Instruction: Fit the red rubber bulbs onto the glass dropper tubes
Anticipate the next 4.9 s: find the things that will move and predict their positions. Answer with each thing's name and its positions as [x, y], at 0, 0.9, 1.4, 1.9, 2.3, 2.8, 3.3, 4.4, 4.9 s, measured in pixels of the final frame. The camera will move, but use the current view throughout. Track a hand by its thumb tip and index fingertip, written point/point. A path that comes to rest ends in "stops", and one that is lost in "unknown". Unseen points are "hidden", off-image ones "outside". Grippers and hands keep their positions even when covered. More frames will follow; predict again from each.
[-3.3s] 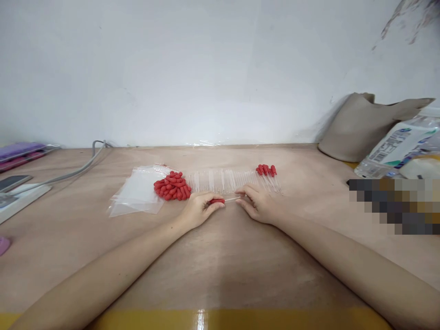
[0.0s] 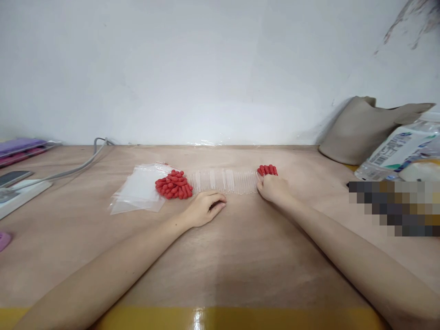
red rubber bulb: hidden [173, 171] [171, 174] [184, 164] [222, 187] [219, 190] [221, 198] [222, 200] [221, 201]
glass dropper tube: hidden [235, 187] [235, 189] [237, 188] [237, 186] [234, 191] [235, 197] [236, 200] [234, 200]
left hand: [224, 204]/[229, 204] [183, 171]/[181, 171] [181, 181]/[179, 179] [193, 166]/[192, 166] [219, 192]/[222, 187] [224, 195]/[224, 190] [224, 199]/[228, 199] [226, 203]/[229, 200] [225, 205]/[228, 201]

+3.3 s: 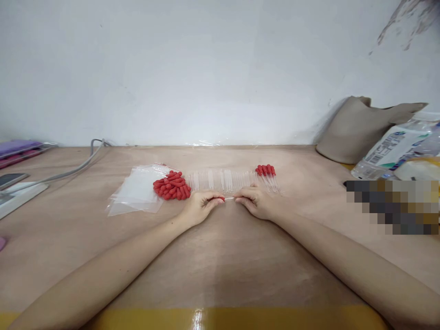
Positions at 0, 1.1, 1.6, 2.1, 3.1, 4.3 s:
red rubber bulb: [219, 198] [220, 201] [219, 201] [225, 193] [262, 167] [262, 166]
glass dropper tube: [234, 197] [234, 200] [232, 201] [238, 192] [267, 178] hidden
left hand: [222, 200]/[226, 200] [225, 204]/[227, 200] [224, 205]/[227, 201] [223, 203]/[225, 188] [222, 203]/[226, 194] [209, 184]/[210, 183]
right hand: [238, 198]/[235, 201] [237, 200]/[237, 205] [231, 202]/[234, 207] [241, 191]/[243, 195] [258, 178]/[263, 184] [243, 187]/[245, 189]

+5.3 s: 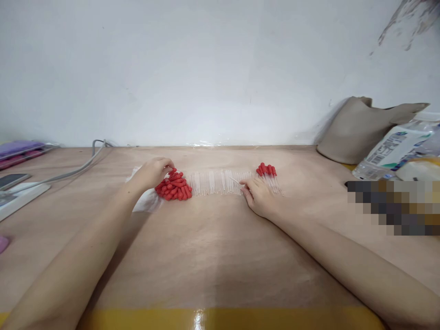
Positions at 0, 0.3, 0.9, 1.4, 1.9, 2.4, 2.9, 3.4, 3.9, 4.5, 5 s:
red rubber bulb: [172, 171] [199, 176] [222, 208] [221, 197] [221, 194] [219, 195] [221, 204] [218, 199] [218, 201] [216, 204] [216, 206]
glass dropper tube: [239, 183] [240, 184] [238, 186] [236, 193] [235, 192] [234, 196] [235, 202] [235, 196] [235, 200] [233, 204] [233, 205]
left hand: [171, 168]/[173, 171] [196, 175]/[199, 176] [227, 214]/[221, 213] [218, 200]/[219, 197] [218, 198]/[223, 194] [223, 200]/[224, 199] [223, 205]/[227, 207] [223, 202]/[225, 199] [223, 204]/[224, 203] [224, 207]/[226, 205] [224, 209]/[227, 206]
right hand: [244, 188]/[240, 186] [244, 188]/[242, 189] [246, 190]/[241, 189] [242, 195]/[238, 195] [241, 195]/[237, 195] [238, 200]/[237, 202] [239, 202]/[235, 204] [243, 199]/[238, 199] [241, 201]/[238, 204] [236, 203]/[236, 207] [231, 204]/[237, 215]

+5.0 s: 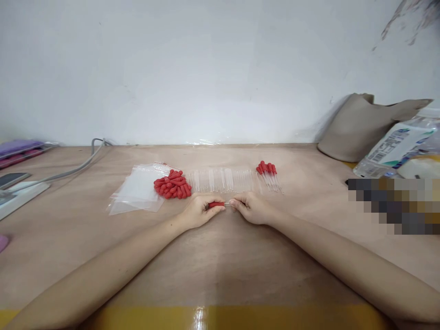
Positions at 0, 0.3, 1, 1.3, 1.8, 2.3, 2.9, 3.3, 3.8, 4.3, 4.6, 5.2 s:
red rubber bulb: [216, 204] [218, 200] [260, 170] [253, 170] [251, 171] [257, 170] stops
glass dropper tube: [232, 204] [233, 201] [267, 181] [262, 181] [259, 180] hidden hidden hidden hidden hidden hidden hidden
red rubber bulb: hidden hidden hidden hidden hidden hidden hidden hidden hidden [170, 173] [170, 171] [211, 189]
left hand: [223, 207]/[226, 205] [224, 203]/[227, 197] [223, 205]/[228, 196] [223, 205]/[228, 198] [223, 205]/[228, 200] [223, 205]/[228, 201] [224, 205]/[228, 203] [223, 205]/[228, 202] [193, 168]/[193, 162] [181, 173]/[176, 175] [178, 170]/[175, 172] [220, 193]/[219, 187]
right hand: [231, 202]/[237, 213] [232, 200]/[235, 211] [273, 171]/[273, 171] [270, 175]/[269, 173] [256, 177]/[263, 184] [261, 176]/[262, 182] [257, 181]/[259, 182] unknown

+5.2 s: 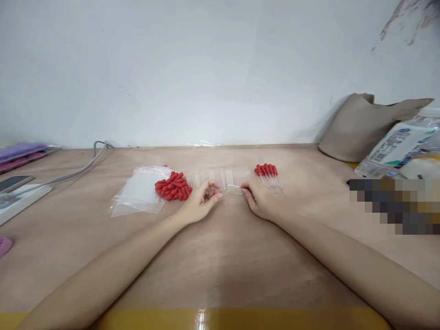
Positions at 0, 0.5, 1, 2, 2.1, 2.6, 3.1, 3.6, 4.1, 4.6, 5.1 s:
red rubber bulb: [212, 191] [219, 193] [219, 198] [218, 200] [218, 200] [219, 202] [219, 203] [229, 179] [258, 171] [258, 171] [254, 171]
glass dropper tube: [237, 187] [235, 191] [234, 197] [234, 198] [234, 198] [233, 201] [233, 203] [244, 185] [265, 182] [264, 181] hidden
left hand: [220, 195]/[220, 188] [222, 197]/[225, 193] [223, 200]/[225, 201] [225, 204]/[225, 201] [225, 204]/[226, 201] [224, 205]/[227, 202] [223, 206]/[228, 200] [220, 200]/[220, 181] [221, 203]/[225, 189] [221, 203]/[226, 194] [222, 203]/[226, 197]
right hand: [245, 191]/[241, 191] [242, 194]/[235, 192] [239, 199]/[232, 200] [239, 200]/[236, 202] [238, 199]/[236, 202] [234, 202]/[236, 206] [233, 202]/[233, 208] [248, 187]/[246, 191] [267, 177]/[270, 184] [263, 177]/[269, 189] [258, 178]/[267, 185]

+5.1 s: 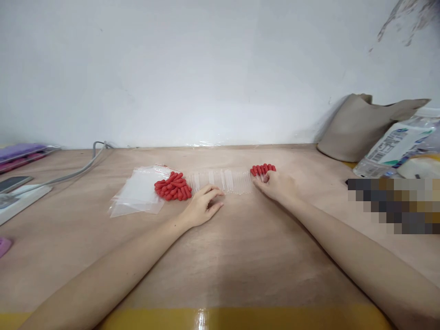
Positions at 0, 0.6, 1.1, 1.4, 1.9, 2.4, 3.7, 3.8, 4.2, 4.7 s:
red rubber bulb: hidden hidden hidden hidden [169, 176] [209, 182] [220, 200] stops
glass dropper tube: hidden hidden [251, 178] [234, 191] [231, 203] [233, 198] [234, 199] [233, 198] [234, 198] [233, 202]
left hand: [221, 203]/[226, 197] [221, 203]/[226, 199] [221, 202]/[225, 198] [195, 174]/[192, 177] [176, 178]/[168, 181] [210, 185]/[209, 183] [224, 203]/[227, 202] stops
right hand: [257, 178]/[266, 185] [255, 182]/[257, 187] [256, 181]/[259, 183] [245, 192]/[246, 192] [235, 206]/[238, 201] [237, 198]/[239, 201] [238, 200]/[234, 202] [238, 199]/[234, 200] [240, 200]/[237, 202] [236, 202]/[235, 205]

